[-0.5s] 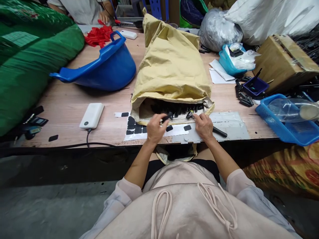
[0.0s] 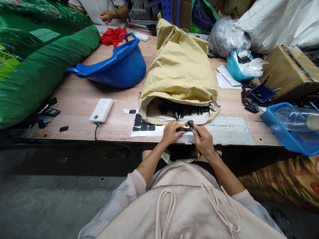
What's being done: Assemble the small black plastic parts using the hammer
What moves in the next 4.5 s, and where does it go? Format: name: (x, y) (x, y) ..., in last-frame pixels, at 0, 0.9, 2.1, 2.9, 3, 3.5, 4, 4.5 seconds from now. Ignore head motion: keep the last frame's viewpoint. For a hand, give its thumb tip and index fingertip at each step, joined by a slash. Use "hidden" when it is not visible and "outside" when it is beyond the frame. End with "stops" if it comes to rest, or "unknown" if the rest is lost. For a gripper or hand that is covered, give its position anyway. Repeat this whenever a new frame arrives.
small hammer with black handle: (202, 139) (206, 139) (212, 132) (211, 132) (211, 132) (211, 133) (201, 139) (203, 140)
small black plastic part: hidden hidden hidden (179, 121) (184, 127) stops
left hand: (184, 131)/(184, 128) (183, 131)/(184, 128) (184, 155)/(184, 152) (181, 123)/(180, 120) (183, 129)/(184, 127) stops
right hand: (194, 130)/(190, 124) (197, 130)/(193, 124) (202, 124)/(199, 119) (202, 124)/(199, 119) (202, 125)/(199, 119) (203, 124)/(200, 119) (191, 130)/(187, 125) (194, 130)/(190, 124)

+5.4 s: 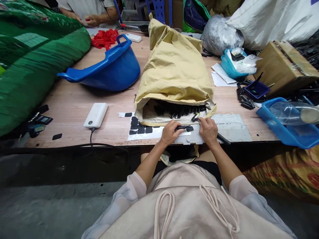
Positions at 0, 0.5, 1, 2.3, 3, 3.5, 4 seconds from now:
small hammer with black handle: (211, 130) (210, 131) (210, 130) (210, 130) (200, 138) (200, 138) (207, 133)
small black plastic part: (182, 127) (179, 151) hidden hidden hidden hidden hidden
left hand: (182, 130)/(182, 128) (183, 152)/(182, 150) (182, 153)/(183, 151) (180, 128)/(180, 126) stops
right hand: (202, 123)/(198, 118) (201, 122)/(198, 118) (201, 122)/(198, 118) (201, 122)/(198, 117) (191, 127)/(187, 123) (190, 129)/(185, 123) (198, 123)/(194, 117)

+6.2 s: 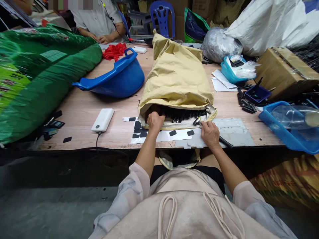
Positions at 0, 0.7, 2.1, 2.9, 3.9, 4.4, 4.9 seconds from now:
small hammer with black handle: (213, 134) (213, 134) (202, 141) (213, 136) stops
small black plastic part: hidden (182, 132) (182, 130) (182, 132) (183, 155) hidden hidden
left hand: (163, 116)/(160, 116) (181, 133)/(182, 130) (182, 132)/(183, 130) (183, 134)/(182, 130) (184, 158)/(185, 152) (181, 129)/(183, 132) (168, 114)/(166, 115)
right hand: (202, 126)/(200, 122) (203, 126)/(200, 122) (193, 132)/(189, 126) (203, 127)/(200, 122) stops

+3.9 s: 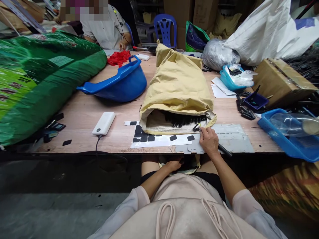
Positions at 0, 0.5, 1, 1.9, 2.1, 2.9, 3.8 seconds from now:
small hammer with black handle: (212, 141) (212, 141) (212, 141) (212, 140) (212, 142) (200, 148) (211, 141)
left hand: (183, 163)/(184, 157) (181, 134)/(183, 137) (168, 119)/(167, 120) (181, 137)/(182, 134) stops
right hand: (202, 133)/(200, 128) (202, 132)/(200, 127) (202, 132)/(200, 128) (202, 132)/(200, 127) (203, 131)/(200, 126) (190, 138)/(185, 133) (201, 132)/(199, 128)

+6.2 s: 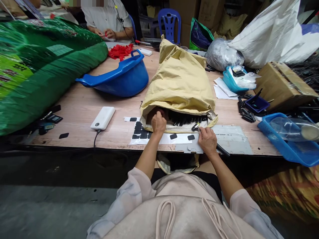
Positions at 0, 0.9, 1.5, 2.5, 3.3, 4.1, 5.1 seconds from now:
small hammer with black handle: (211, 141) (211, 141) (211, 141) (210, 141) (211, 141) (211, 141) (200, 148)
right hand: (200, 132)/(199, 128) (200, 132)/(199, 128) (200, 132)/(199, 128) (200, 132)/(199, 128) (200, 132)/(199, 128) (200, 132)/(199, 128) (190, 137)/(186, 132)

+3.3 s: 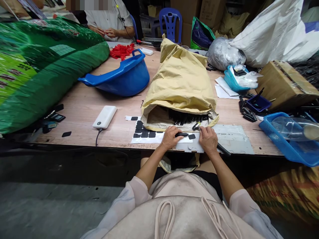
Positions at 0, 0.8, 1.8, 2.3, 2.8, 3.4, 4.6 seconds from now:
small hammer with black handle: (211, 140) (211, 140) (201, 147) (202, 147) (212, 142) stops
right hand: (201, 132)/(200, 127) (201, 132)/(200, 127) (191, 136)/(187, 131) (192, 136)/(189, 131) (202, 130)/(199, 125) stops

